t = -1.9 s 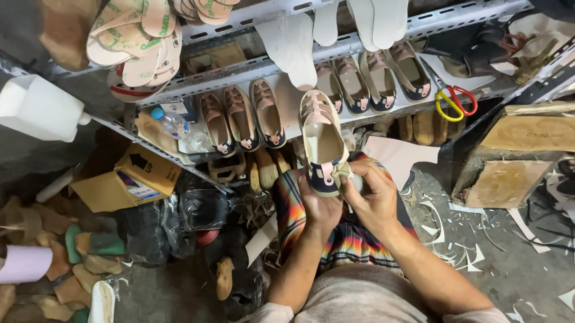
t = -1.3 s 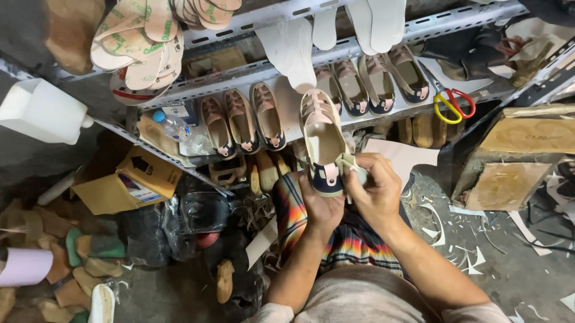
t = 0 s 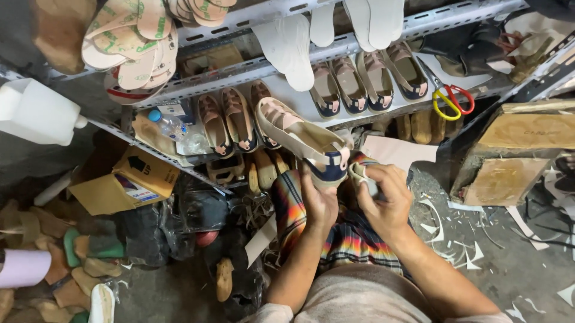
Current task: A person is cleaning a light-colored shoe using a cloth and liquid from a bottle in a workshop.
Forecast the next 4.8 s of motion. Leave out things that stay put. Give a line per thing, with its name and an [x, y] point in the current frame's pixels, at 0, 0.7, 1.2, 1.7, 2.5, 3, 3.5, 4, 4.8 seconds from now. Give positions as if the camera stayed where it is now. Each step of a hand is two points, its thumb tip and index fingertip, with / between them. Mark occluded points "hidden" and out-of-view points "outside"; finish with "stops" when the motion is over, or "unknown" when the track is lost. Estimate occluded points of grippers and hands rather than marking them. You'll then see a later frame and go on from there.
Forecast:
cream shoe with pink straps and navy heel: [304, 141] [295, 161] [295, 166] [293, 171] [297, 165] [292, 164] [291, 151] [314, 141] [346, 160]
small whitish cleaning cloth: [361, 176] [368, 155] [370, 166] [351, 165] [362, 148] [340, 167] [364, 163] [339, 184] [334, 169]
left hand: [300, 159]/[308, 144] [342, 174]/[313, 152] [348, 171]/[321, 152] [336, 173]/[314, 159] [338, 171]/[317, 159] [334, 168]/[312, 159] [312, 164]/[299, 150] [316, 160]/[311, 146] [340, 187]/[333, 166]
right hand: [361, 180]/[360, 174] [367, 158]/[368, 153] [368, 170]/[367, 164] [353, 172]/[352, 164] [363, 156]/[364, 149] [347, 175]/[340, 168] [370, 171]/[366, 163] [343, 191]/[340, 187] [338, 180]/[338, 179]

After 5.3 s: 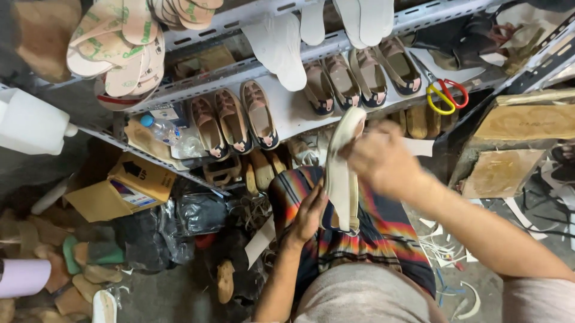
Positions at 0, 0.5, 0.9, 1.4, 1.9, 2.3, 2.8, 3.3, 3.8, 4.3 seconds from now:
cream shoe with pink straps and navy heel: [342, 170] [346, 173] [340, 176] [337, 181] [335, 185] [334, 183] [340, 186] [336, 185] [338, 183] [336, 178]
small whitish cleaning cloth: [348, 143] [368, 119] [376, 108] [375, 115] [357, 144] [358, 131] [349, 134] [344, 136] [347, 146] [362, 144]
left hand: [331, 187]/[335, 170] [330, 192]/[338, 174] [318, 196]/[325, 179] [319, 201]/[322, 188] [310, 197]/[322, 184] [300, 196]/[315, 185] [319, 195]/[333, 184] [310, 195]/[325, 183] [311, 195]/[324, 182] [316, 189]/[329, 180]
right hand: [347, 162]/[350, 162] [371, 127]/[371, 117] [383, 114]/[380, 104] [380, 117]/[374, 113] [361, 148]/[358, 139] [364, 136]/[362, 130] [351, 142]/[349, 134] [353, 140]/[347, 135] [354, 154]/[350, 148] [369, 150]/[365, 144]

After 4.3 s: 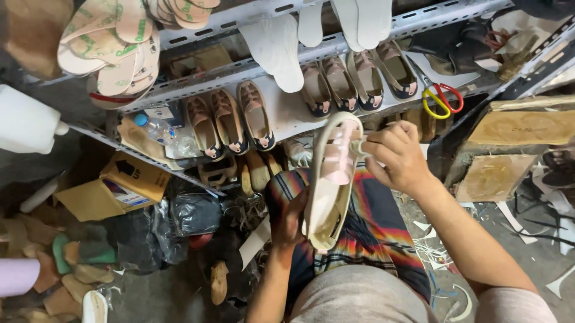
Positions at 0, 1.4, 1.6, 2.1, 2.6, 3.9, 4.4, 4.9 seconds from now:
small whitish cleaning cloth: [358, 148] [369, 138] [354, 150] [356, 150] [363, 148] [363, 135] [350, 147] [371, 150]
right hand: [365, 154]/[361, 148] [374, 144]/[372, 136] [362, 159]/[359, 153] [364, 157]/[362, 153] [370, 153]/[369, 151] [367, 142]/[364, 135] [356, 153]/[352, 147] [370, 150]/[369, 143]

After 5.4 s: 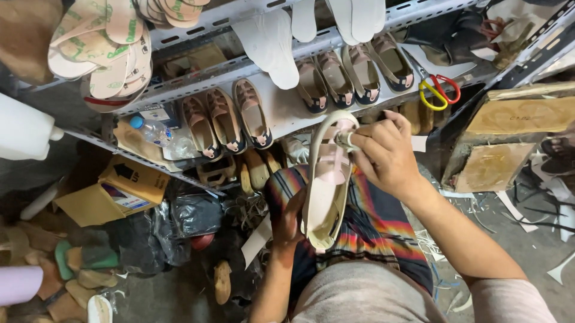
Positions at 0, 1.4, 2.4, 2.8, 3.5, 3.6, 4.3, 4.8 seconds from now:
cream shoe with pink straps and navy heel: [329, 179] [324, 174] [313, 168] [313, 169] [319, 151] [319, 154] [322, 148] [324, 139]
small whitish cleaning cloth: [346, 140] [343, 157] [340, 153] [327, 184] [328, 182] [333, 178] [314, 186] [314, 180]
left hand: [305, 191]/[321, 182] [303, 185]/[322, 179] [294, 195]/[332, 189] [289, 199]/[322, 192] [278, 210]/[304, 201] [279, 212]/[305, 203] [286, 212]/[307, 203] [287, 212]/[305, 202]
right hand: [353, 155]/[352, 148] [350, 163]/[347, 158] [346, 160]/[343, 154] [335, 186]/[332, 181] [338, 183]/[330, 177] [341, 177]/[339, 174] [323, 189]/[317, 181] [319, 193]/[314, 182]

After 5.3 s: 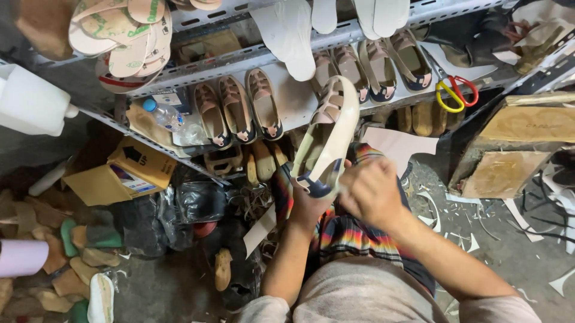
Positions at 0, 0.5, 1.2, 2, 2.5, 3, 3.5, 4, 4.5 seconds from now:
cream shoe with pink straps and navy heel: [327, 137] [330, 140] [346, 179] [332, 149] [341, 159] [329, 155] [322, 156] [327, 157] [335, 167]
small whitish cleaning cloth: [341, 181] [347, 168] [375, 134] [367, 155] [376, 157] [360, 150] [354, 153] [362, 153] [372, 179]
left hand: [297, 206]/[313, 197] [317, 199]/[331, 190] [332, 199]/[345, 190] [320, 175]/[326, 161] [204, 50]/[189, 26] outside outside outside [293, 168]/[315, 152]
right hand: [343, 185]/[341, 176] [348, 180]/[346, 170] [370, 140]/[368, 134] [353, 168]/[360, 155] [368, 162]/[366, 158] [355, 159]/[351, 156] [346, 160]/[343, 154] [354, 162]/[349, 156] [362, 181]/[361, 176]

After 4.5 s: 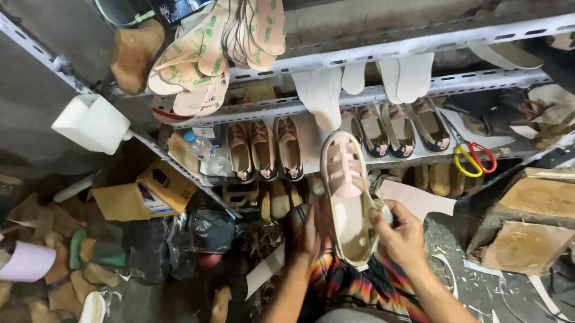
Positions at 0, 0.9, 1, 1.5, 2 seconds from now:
cream shoe with pink straps and navy heel: [348, 197] [342, 202] [344, 207] [347, 212] [353, 211]
small whitish cleaning cloth: [383, 213] [380, 181] [385, 174] [377, 198] [382, 195]
left hand: [309, 194]/[330, 182] [306, 211]/[331, 207] [305, 210]/[330, 206] [336, 204]/[365, 202] [337, 204]/[365, 203]
right hand: [373, 214]/[372, 209] [381, 187]/[383, 184] [386, 188]/[385, 182] [378, 203]/[376, 195] [382, 198]/[380, 193]

